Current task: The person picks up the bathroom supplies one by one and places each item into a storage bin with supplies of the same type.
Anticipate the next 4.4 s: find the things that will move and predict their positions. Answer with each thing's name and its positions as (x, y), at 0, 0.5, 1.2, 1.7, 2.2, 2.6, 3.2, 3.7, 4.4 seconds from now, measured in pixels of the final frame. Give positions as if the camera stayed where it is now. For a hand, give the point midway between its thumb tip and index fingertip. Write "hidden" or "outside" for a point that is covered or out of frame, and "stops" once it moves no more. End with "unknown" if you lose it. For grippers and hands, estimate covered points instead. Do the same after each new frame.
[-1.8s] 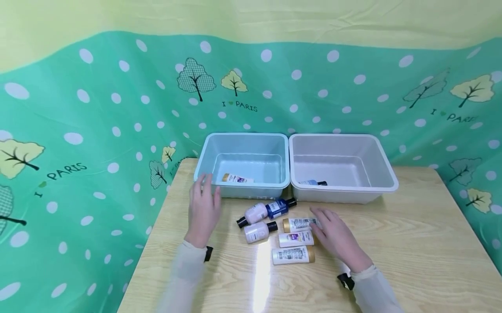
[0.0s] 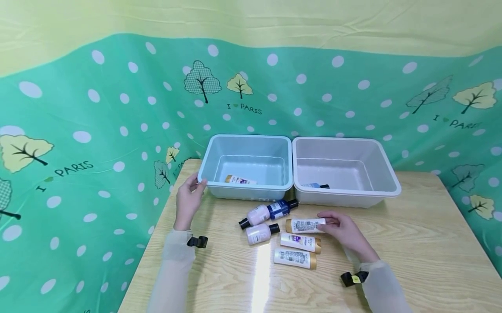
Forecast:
white tube with gold cap: (306, 225) (305, 223) (297, 200) (276, 162) (259, 143) (253, 144) (254, 152) (250, 172) (250, 172)
right hand: (316, 223) (317, 220) (312, 196) (290, 158) (270, 137) (261, 138) (260, 142) (262, 141) (275, 149)

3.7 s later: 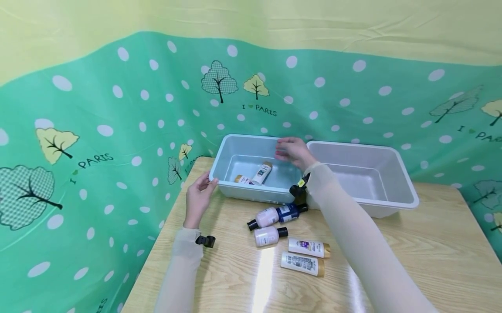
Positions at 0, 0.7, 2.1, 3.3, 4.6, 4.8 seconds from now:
white tube with purple label and gold cap: (309, 248) (309, 248) (309, 248) (309, 248) (311, 234) (310, 231)
right hand: (276, 143) (289, 152) (320, 239) (318, 248) (325, 232) (326, 228)

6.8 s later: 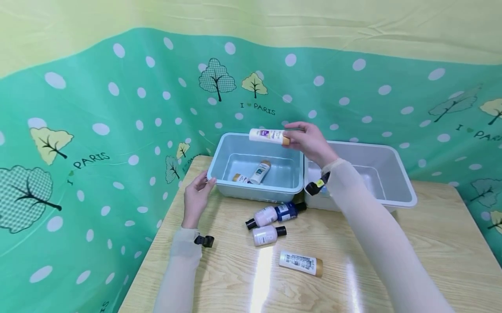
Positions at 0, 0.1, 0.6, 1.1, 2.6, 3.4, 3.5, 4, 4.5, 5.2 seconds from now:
white tube with purple label and gold cap: (269, 136) (267, 136) (261, 146) (262, 160) (248, 163) stops
right hand: (282, 130) (280, 129) (269, 139) (268, 147) (309, 187) (312, 235) (311, 239) (307, 255) (307, 260) (306, 262)

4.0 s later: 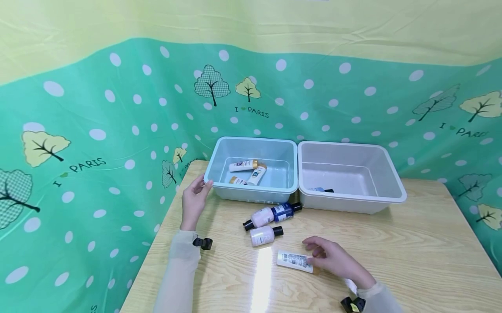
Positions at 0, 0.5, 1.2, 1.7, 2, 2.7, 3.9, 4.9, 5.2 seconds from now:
white tube with gold cap: (298, 262) (298, 261) (298, 261) (298, 257) (298, 251) (296, 215) (263, 142) (260, 156) (262, 159)
right hand: (303, 254) (302, 259) (301, 261) (303, 254) (305, 247) (305, 213) (271, 138) (264, 147) (266, 148)

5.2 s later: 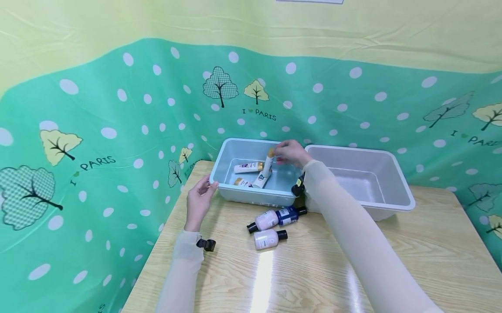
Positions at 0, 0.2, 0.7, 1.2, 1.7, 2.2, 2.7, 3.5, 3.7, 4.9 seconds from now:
white tube with gold cap: (268, 162) (270, 164) (278, 170) stops
left hand: (210, 179) (209, 179) (209, 179) (209, 180) (210, 180) (210, 180) (210, 180) (224, 201) (235, 210) (248, 226)
right hand: (272, 150) (273, 148) (273, 146) (280, 153) (294, 172) (305, 193) (315, 201) (353, 200) (367, 199) (417, 201)

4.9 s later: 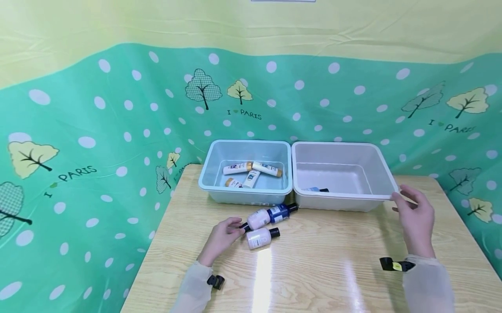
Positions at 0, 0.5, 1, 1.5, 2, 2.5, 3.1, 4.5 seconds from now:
pale lilac bottle with black cap: (256, 220) (256, 220) (256, 220) (256, 219) (259, 217) (269, 213) (293, 194) (344, 150)
left hand: (240, 226) (241, 227) (240, 227) (238, 224) (239, 221) (247, 215) (270, 191) (329, 144)

